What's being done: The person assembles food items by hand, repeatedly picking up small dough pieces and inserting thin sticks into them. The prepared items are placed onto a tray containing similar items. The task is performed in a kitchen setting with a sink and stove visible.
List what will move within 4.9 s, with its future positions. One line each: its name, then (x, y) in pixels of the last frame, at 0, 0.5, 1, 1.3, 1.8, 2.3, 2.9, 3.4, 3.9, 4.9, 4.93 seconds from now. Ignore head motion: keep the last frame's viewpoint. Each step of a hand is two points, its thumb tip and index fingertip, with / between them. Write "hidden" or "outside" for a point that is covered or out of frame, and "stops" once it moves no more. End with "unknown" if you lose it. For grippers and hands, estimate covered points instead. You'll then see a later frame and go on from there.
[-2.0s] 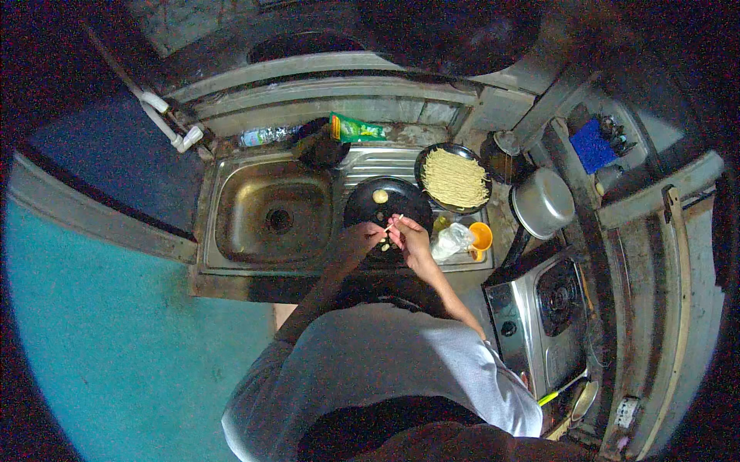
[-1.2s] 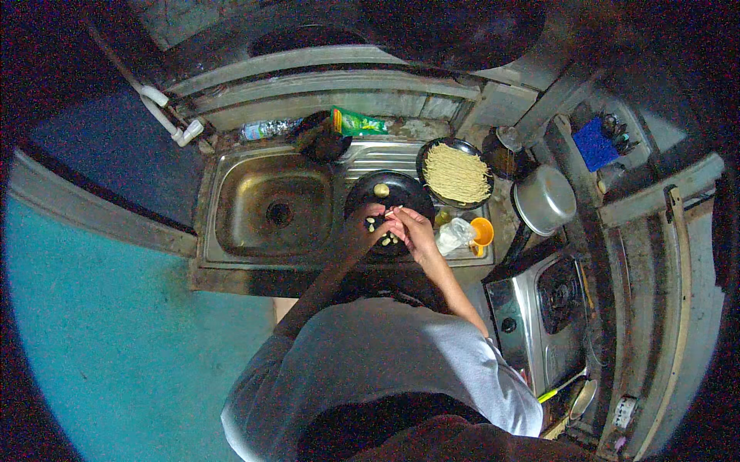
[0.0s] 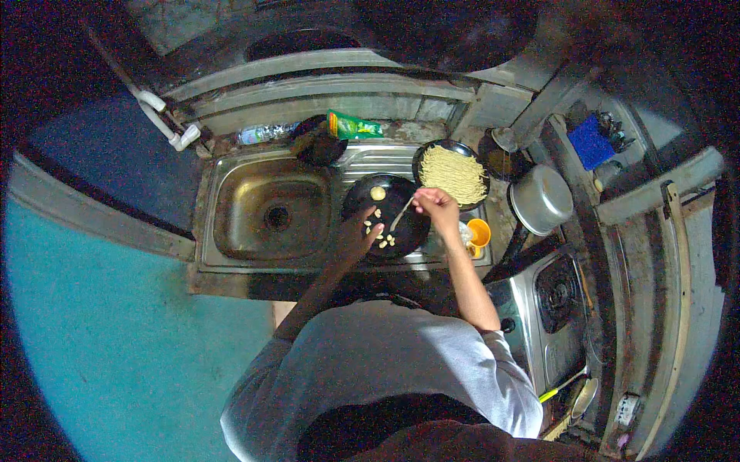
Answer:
pale yellow dough strand: (401, 214) (449, 170) (483, 184) hidden hidden hidden hidden hidden hidden hidden hidden
pale yellow dough piece: (377, 213) (377, 213) (377, 213) (377, 213) (374, 214) hidden hidden (397, 217) stops
left hand: (382, 226)/(373, 210) (376, 230)/(365, 211) (372, 228)/(361, 211) (359, 220)/(347, 208) (347, 207)/(355, 205) (385, 213)/(388, 200) (396, 202)/(400, 189) (397, 216)/(397, 212) (389, 213)/(393, 217) (390, 222)/(390, 222) (390, 221)/(391, 222)
right hand: (419, 196)/(417, 192) (459, 157)/(458, 161) (480, 191)/(484, 188) (401, 210)/(395, 203) (376, 221)/(373, 217) (409, 166)/(391, 169) (418, 169)/(399, 169) (417, 185)/(398, 187) (398, 209)/(392, 207) stops

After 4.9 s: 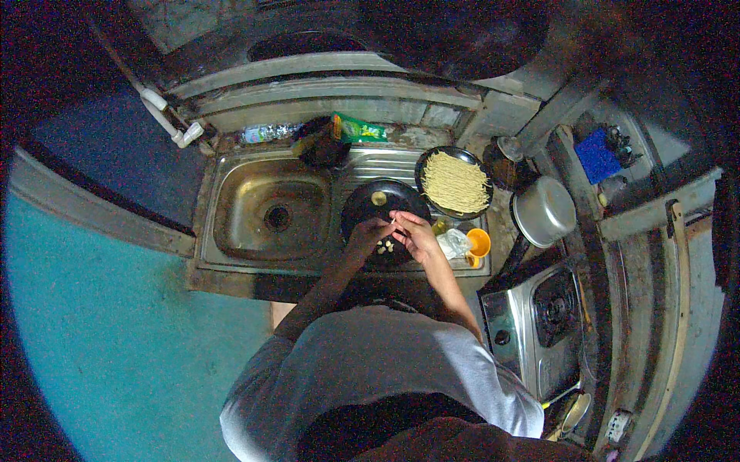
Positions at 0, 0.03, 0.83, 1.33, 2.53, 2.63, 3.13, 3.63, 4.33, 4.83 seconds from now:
left hand: (390, 228)/(390, 228) (390, 227)/(390, 228) (389, 232)/(389, 221) (383, 229)/(387, 231) (384, 233)/(387, 230) (385, 229)/(388, 231) (389, 239)/(388, 239) (387, 245)/(386, 247) (385, 243)/(385, 245) (382, 238)/(381, 235)
right hand: (398, 215)/(395, 214) (399, 215)/(395, 214) (393, 226)/(391, 228) (397, 220)/(392, 221) (398, 224)/(392, 226) (395, 225)/(389, 226) (404, 220)/(400, 220) (413, 217)/(409, 215) (419, 209)/(415, 214) (384, 233)/(381, 235)

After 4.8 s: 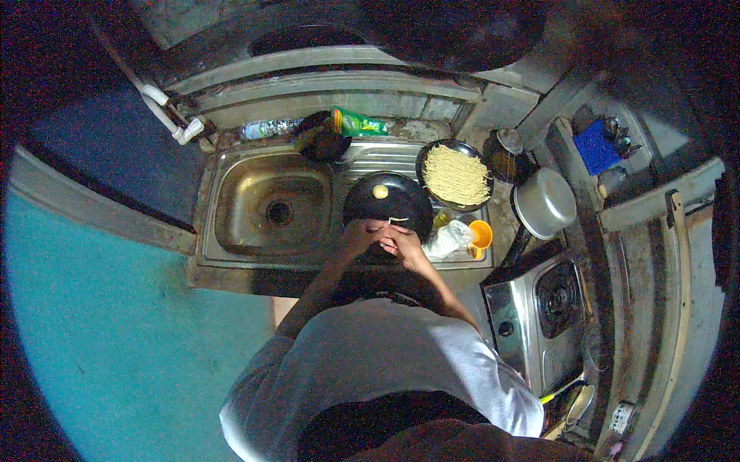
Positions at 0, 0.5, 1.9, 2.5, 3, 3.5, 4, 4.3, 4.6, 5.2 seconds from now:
left hand: (384, 231)/(383, 228) (387, 236)/(382, 237) (386, 233)/(381, 220) (385, 234)/(380, 220) (386, 224)/(385, 212) (389, 224)/(385, 214) (386, 231)/(384, 227) (382, 225)/(381, 225) (384, 227)/(384, 227) (379, 221)/(392, 223)
right hand: (387, 226)/(383, 228) (403, 219)/(398, 219) (394, 224)/(392, 222) (403, 216)/(397, 218) (398, 215)/(395, 215) (396, 218)/(393, 216) (399, 214)/(397, 212) (398, 212)/(392, 216) (391, 219)/(385, 223) (393, 217)/(385, 222)

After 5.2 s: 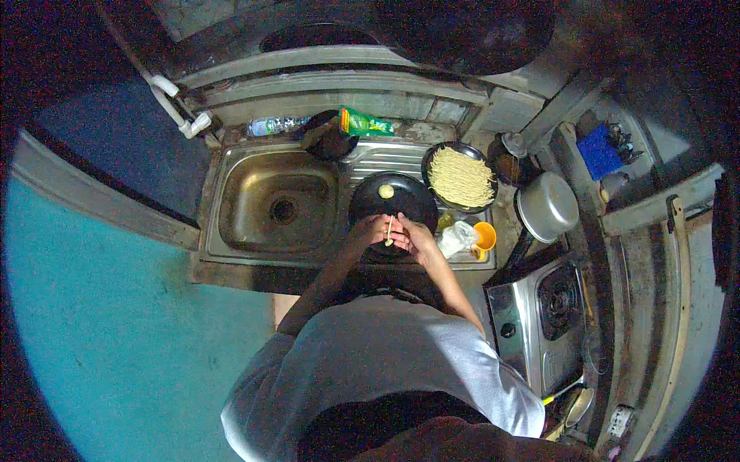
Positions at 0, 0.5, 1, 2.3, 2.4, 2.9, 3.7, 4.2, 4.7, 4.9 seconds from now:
pale yellow dough piece: (390, 229) (392, 215) (420, 212) (490, 169) (487, 159) (490, 175) (493, 178) hidden hidden hidden
pale yellow dough piece: hidden hidden (399, 240) (399, 240) (399, 240) (399, 240) (399, 240) (399, 240) (396, 241) (399, 215)
left hand: (385, 220)/(398, 223) (384, 214)/(390, 210) (381, 214)/(390, 219) (369, 215)/(376, 219) (370, 214)/(377, 219) (370, 216)/(377, 219) (366, 217)/(374, 220) (363, 217)/(369, 218) (363, 214)/(370, 217) (366, 210)/(374, 213)
right hand: (400, 217)/(392, 221) (397, 223)/(401, 217) (438, 191)/(435, 188) (484, 152)/(493, 155) (480, 142)/(487, 145) (488, 161)/(496, 163) (493, 169)/(496, 170) (464, 183)/(464, 178) (401, 233)/(406, 231) (400, 221)/(403, 218)

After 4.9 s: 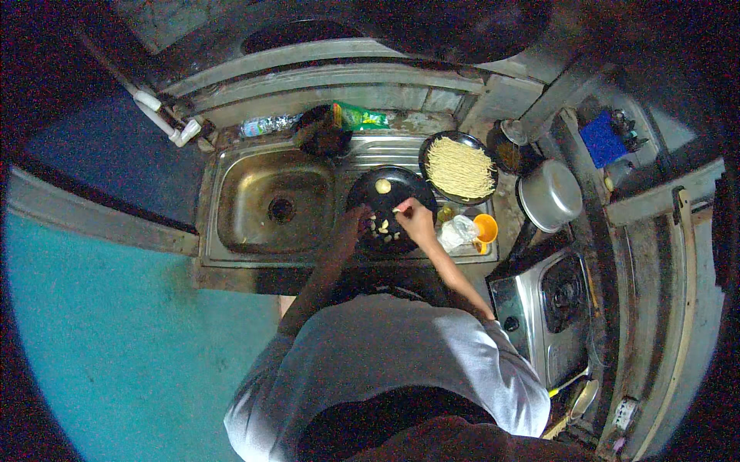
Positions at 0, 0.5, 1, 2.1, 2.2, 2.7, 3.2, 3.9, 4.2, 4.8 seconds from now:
left hand: (362, 207)/(370, 208) (395, 202)/(400, 187) (379, 188)/(385, 178) (391, 206)/(397, 209) (394, 210)/(398, 212) (389, 210)/(395, 214) (392, 218)/(395, 218) (388, 217)/(395, 212) (389, 229)/(389, 216) (388, 220)/(388, 222)
right hand: (397, 216)/(400, 212) (406, 183)/(399, 174) (379, 216)/(376, 201) (401, 207)/(394, 204) (402, 206)/(396, 203) (401, 207)/(395, 204) (406, 203)/(401, 199) (397, 215)/(391, 216) stops

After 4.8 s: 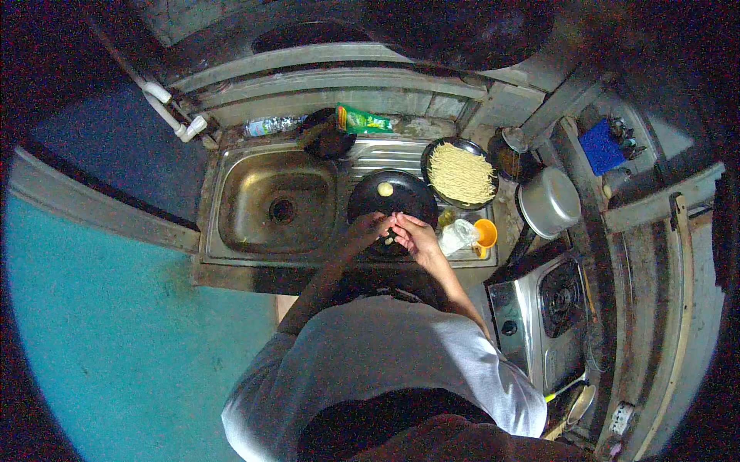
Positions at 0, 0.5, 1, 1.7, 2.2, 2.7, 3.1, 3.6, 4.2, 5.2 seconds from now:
left hand: (390, 222)/(390, 225) (390, 223)/(389, 223) (388, 228)/(394, 221) (387, 234)/(388, 221) (384, 237)/(382, 223) (394, 222)/(392, 215) stops

